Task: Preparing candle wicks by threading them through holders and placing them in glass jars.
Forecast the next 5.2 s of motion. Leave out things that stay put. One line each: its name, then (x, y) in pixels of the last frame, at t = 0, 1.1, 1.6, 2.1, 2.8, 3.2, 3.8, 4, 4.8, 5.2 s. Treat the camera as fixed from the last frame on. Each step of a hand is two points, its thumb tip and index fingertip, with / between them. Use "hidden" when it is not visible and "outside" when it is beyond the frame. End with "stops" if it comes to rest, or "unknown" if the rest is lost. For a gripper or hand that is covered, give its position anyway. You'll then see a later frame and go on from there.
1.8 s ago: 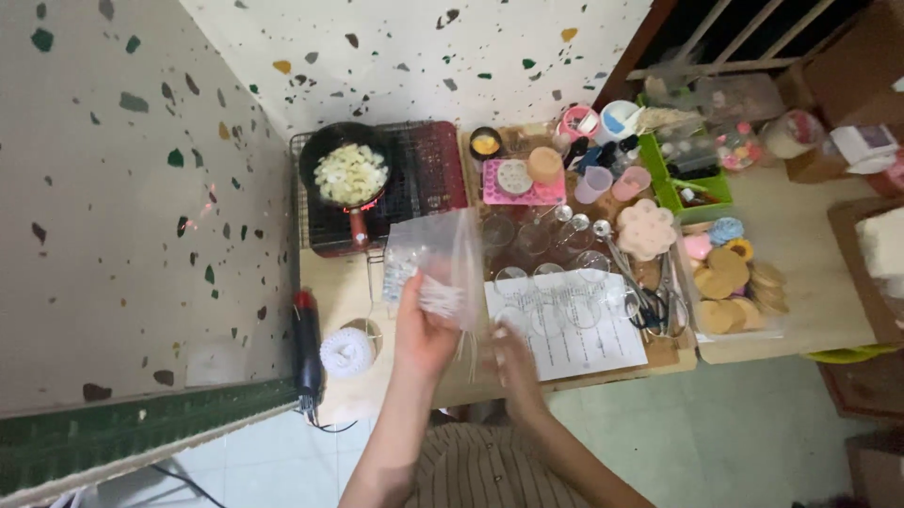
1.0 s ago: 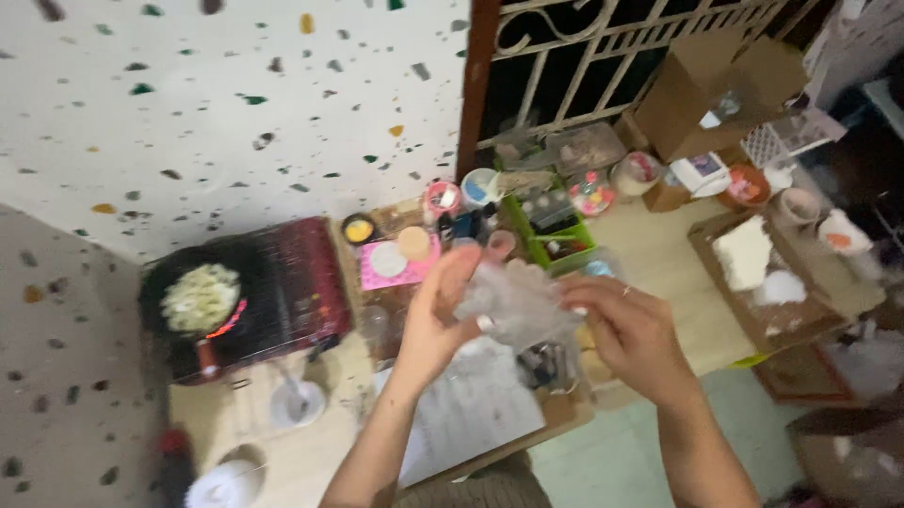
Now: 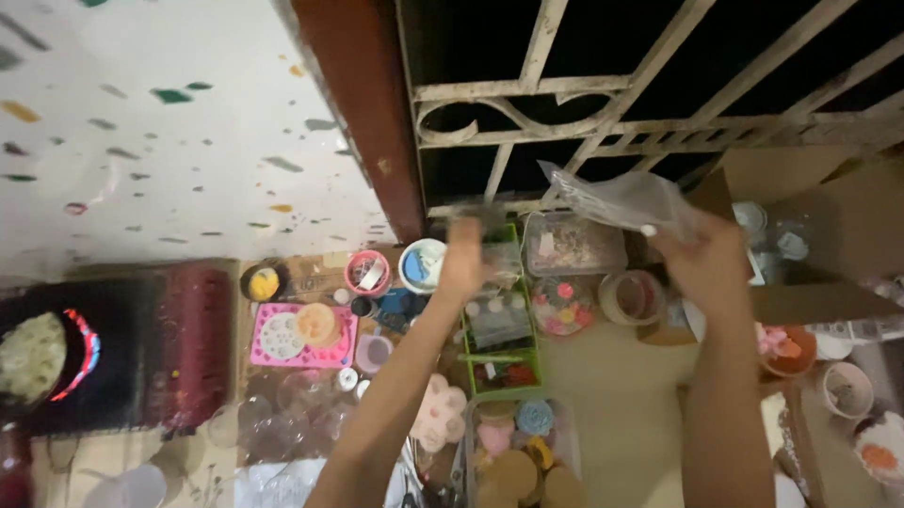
clear zip bag of white wicks: (621, 202) (482, 236) (486, 254) stops
clear zip bag of wooden sticks: (480, 226) (480, 226) (472, 240) (513, 300) outside outside outside outside outside outside
left hand: (493, 257)/(471, 220) (481, 286)/(476, 280) (471, 271)/(461, 252) (423, 285)/(461, 283) outside outside outside outside outside outside
right hand: (653, 245)/(659, 225) (507, 245)/(495, 241) (493, 232)/(487, 228) (594, 309)/(580, 286) outside outside outside outside outside outside

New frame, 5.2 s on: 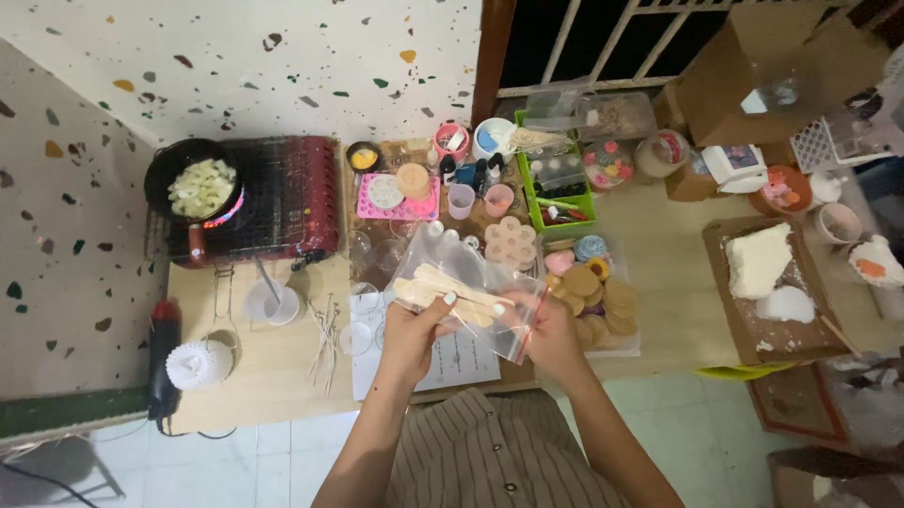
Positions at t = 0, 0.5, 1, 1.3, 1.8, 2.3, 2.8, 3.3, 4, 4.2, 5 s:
clear zip bag of wooden sticks: (463, 292) (454, 287) (466, 290) (477, 291) (480, 293) (483, 293) (478, 301) (466, 306) (437, 326) (394, 309) (207, 366)
few pale wooden sticks: hidden hidden hidden hidden hidden hidden hidden hidden (459, 331) (476, 327) (332, 399)
left hand: (448, 296)/(449, 288) (447, 296)/(444, 286) (458, 298)/(458, 282) (459, 297)/(461, 284) (466, 293)/(467, 282) (473, 298)/(476, 286) (481, 314)/(484, 304) (473, 318)/(473, 310) (436, 338)/(438, 331) (392, 320)/(397, 316) (217, 390)/(219, 382)
right hand: (499, 311)/(495, 301) (514, 320)/(514, 302) (522, 327)/(517, 310) (533, 318)/(531, 307) (539, 320)/(528, 313) (531, 331)/(520, 323) (510, 345)/(500, 334) (501, 346)/(495, 340) (484, 356)/(475, 343) (504, 344)/(494, 341) (350, 417)/(350, 424)

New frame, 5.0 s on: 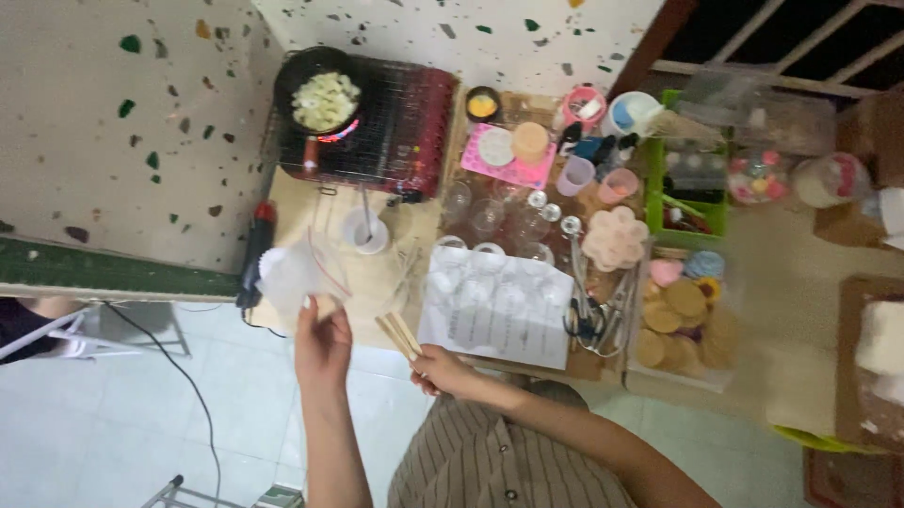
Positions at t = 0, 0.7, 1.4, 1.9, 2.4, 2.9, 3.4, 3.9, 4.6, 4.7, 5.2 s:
clear zip bag of wooden sticks: (304, 279) (370, 270) (575, 250) (601, 257) (584, 252) (544, 245) (501, 239) (516, 247) (529, 247) (525, 250) (538, 250)
left hand: (309, 304)/(310, 297) (372, 293)/(368, 287) (574, 278)/(564, 267) (603, 287)/(596, 284) (585, 275)/(590, 264) (549, 262)/(547, 252) (496, 240)/(492, 239) (513, 247)/(511, 248) (525, 247)/(524, 248) (523, 251)/(521, 253) (538, 248)/(535, 246)
right hand: (413, 361)/(411, 367) (434, 306)/(421, 312) (657, 298)/(643, 276) (631, 303)/(618, 289) (621, 293)/(597, 295) (572, 303)/(570, 309) (692, 222)/(690, 211) (689, 206)/(691, 199) (691, 223)/(688, 216) (687, 225)/(682, 218) (675, 220)/(674, 221)

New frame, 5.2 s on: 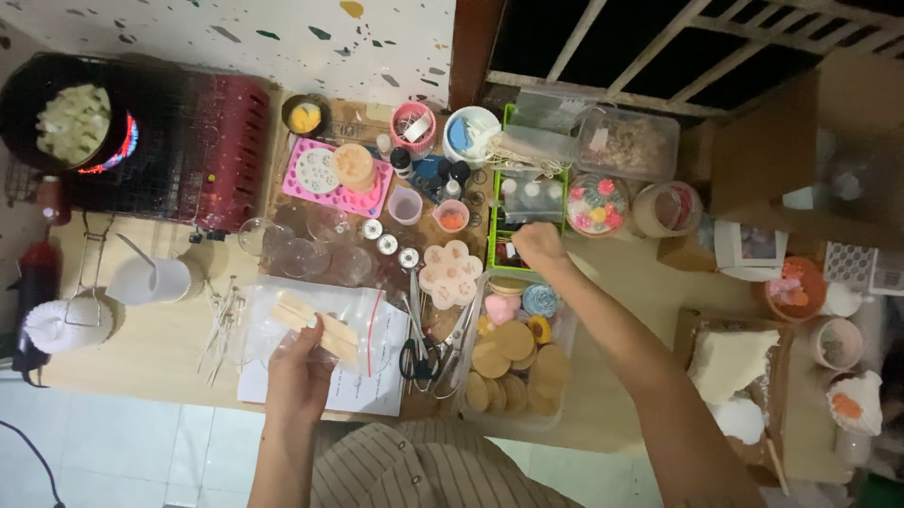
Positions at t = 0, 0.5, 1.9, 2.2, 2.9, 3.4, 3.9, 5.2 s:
clear zip bag of wooden sticks: (314, 325) (365, 370) (359, 385) (360, 394) stops
bunch of wooden wick holders with holes: hidden hidden hidden (508, 300) (462, 379) (447, 386) (144, 375) (156, 410)
thin green pen-like tool: hidden hidden (560, 274) (566, 276) (582, 281) stops
left hand: (314, 323)/(319, 314) (353, 373)/(364, 366) (357, 402)/(346, 408) (436, 343)/(442, 326) (443, 398)/(470, 392) (431, 420)/(448, 403) (166, 400)/(170, 384) (175, 416)/(177, 407)
right hand: (528, 244)/(528, 244) (523, 241)/(526, 242) (538, 225)/(538, 214) (533, 270)/(524, 261) (499, 357)/(496, 341) (486, 365)/(480, 348) (578, 289)/(576, 286) (522, 267)/(523, 261)

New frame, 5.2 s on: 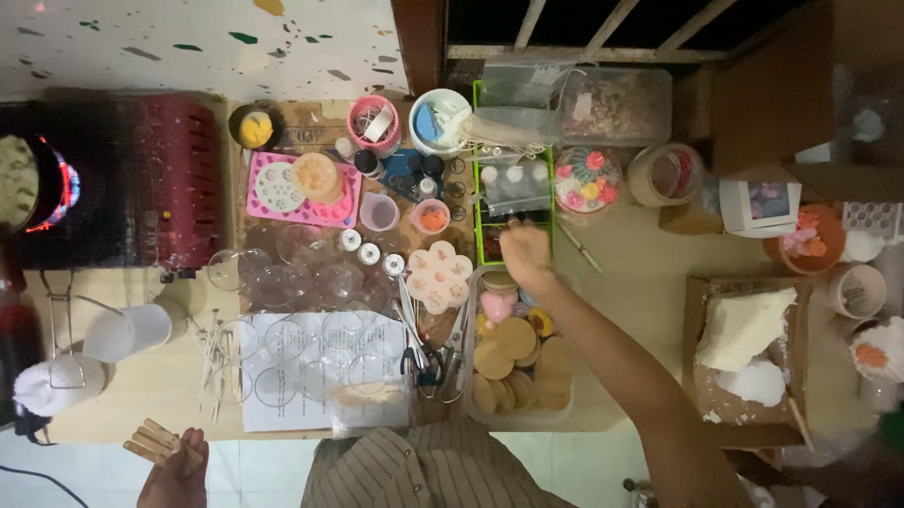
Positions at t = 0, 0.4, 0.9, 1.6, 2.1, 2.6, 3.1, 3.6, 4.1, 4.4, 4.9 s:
bunch of wooden wick holders with holes: (155, 444) (158, 462) (160, 467) (159, 454) (160, 412) (180, 351) (187, 353) stops
thin green pen-like tool: (579, 246) (579, 246) (579, 246) (571, 222) (546, 284) (521, 345) (500, 249) (492, 219) (500, 210) stops
left hand: (176, 448)/(178, 437) (179, 460)/(180, 446) (183, 458)/(182, 448) (188, 453)/(191, 443) (191, 418)/(187, 412) (185, 367)/(183, 355) (165, 402)/(165, 399) (155, 485)/(157, 491) (131, 477)/(139, 474) (159, 440)/(137, 445) (318, 378)/(331, 352)
right hand: (510, 238)/(511, 231) (505, 241)/(507, 243) (529, 234)/(526, 227) (567, 239)/(567, 217) (567, 244)/(566, 235) (528, 340)/(530, 325) (512, 269)/(503, 254) (493, 239)/(488, 234) (512, 213)/(509, 205) (495, 228)/(497, 221) (444, 305)/(433, 293)

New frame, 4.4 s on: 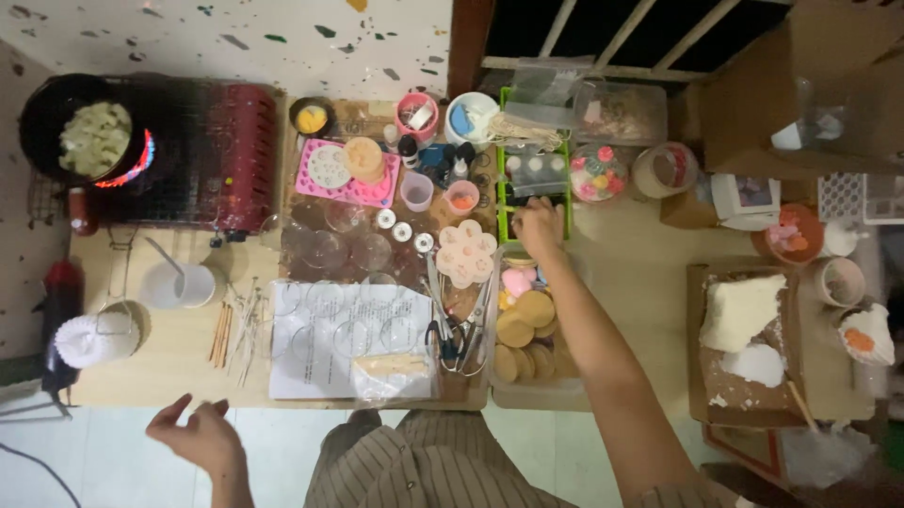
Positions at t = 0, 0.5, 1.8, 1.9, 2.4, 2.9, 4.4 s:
clear zip bag of wooden sticks: (391, 373) (391, 373) (396, 372) (393, 379) (441, 437) (562, 350) (527, 90)
single wooden wick holder stick: hidden (478, 252) (229, 331) (229, 331) (229, 331) (229, 331) hidden
left hand: (200, 402)/(180, 406) (372, 320)/(383, 300) (159, 395)/(153, 392) (202, 378)/(203, 380) (453, 392)/(461, 376) (548, 326)/(555, 317) (531, 95)/(534, 91)
right hand: (518, 220)/(520, 214) (496, 240)/(484, 234) (445, 374)/(450, 369) (441, 390)/(447, 384) (495, 424)/(495, 410) (576, 333)/(586, 317) (546, 77)/(537, 70)

